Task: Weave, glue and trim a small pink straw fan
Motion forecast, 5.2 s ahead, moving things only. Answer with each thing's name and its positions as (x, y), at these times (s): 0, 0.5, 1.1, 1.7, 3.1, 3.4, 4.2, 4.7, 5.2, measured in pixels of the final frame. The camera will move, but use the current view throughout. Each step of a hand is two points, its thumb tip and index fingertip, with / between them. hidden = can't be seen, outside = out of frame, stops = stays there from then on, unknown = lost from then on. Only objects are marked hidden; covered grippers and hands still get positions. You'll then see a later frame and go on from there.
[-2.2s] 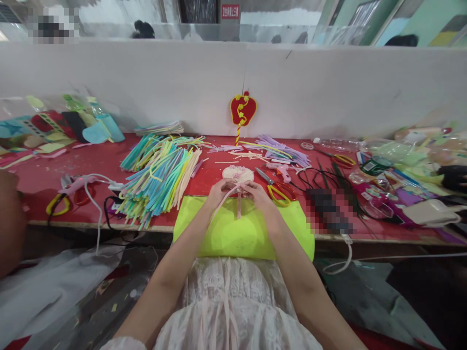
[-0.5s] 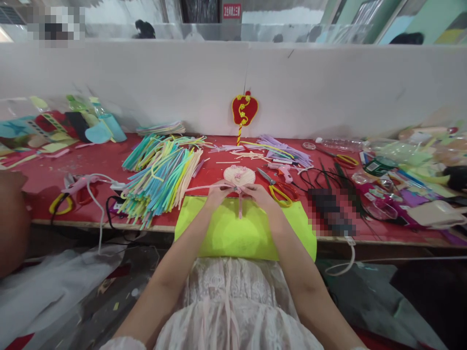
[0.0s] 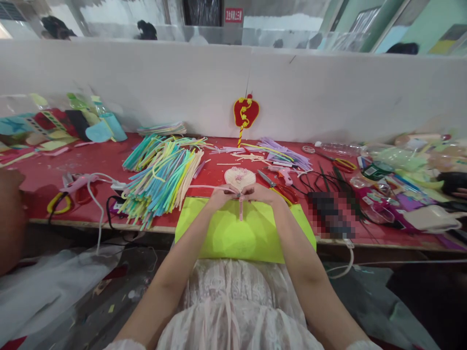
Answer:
left hand: (239, 196)/(237, 194) (232, 185)/(231, 185) (230, 183)/(230, 182) (229, 182)/(231, 187) (237, 189)/(235, 190) stops
right hand: (241, 200)/(240, 200) (235, 189)/(235, 190) (235, 185)/(236, 186) (239, 189)/(239, 188) (240, 187)/(240, 185) stops

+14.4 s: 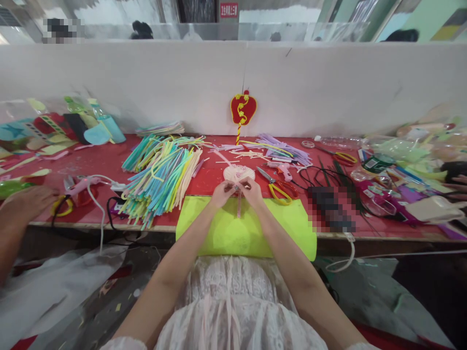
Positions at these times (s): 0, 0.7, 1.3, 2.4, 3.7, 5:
left hand: (238, 188)/(236, 187) (238, 187)/(236, 184) (236, 187)/(234, 184) (231, 181)/(231, 186) (232, 184)/(231, 184) (232, 185)/(232, 186)

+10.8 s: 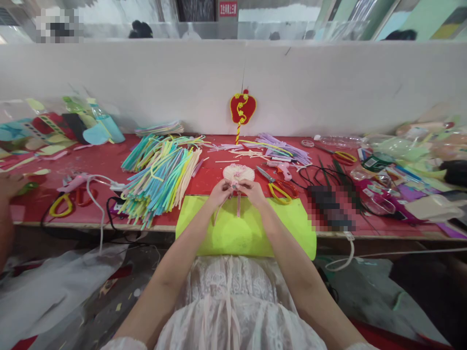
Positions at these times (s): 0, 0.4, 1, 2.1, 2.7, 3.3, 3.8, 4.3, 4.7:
left hand: (237, 188)/(232, 187) (237, 188)/(232, 187) (237, 188)/(231, 186) (240, 190)/(239, 187) (241, 183)/(242, 184) (242, 186)/(243, 186) stops
right hand: (237, 187)/(235, 186) (237, 187)/(235, 186) (239, 183)/(236, 184) (242, 186)/(241, 185) (245, 184)/(243, 184) (247, 187)/(244, 186) stops

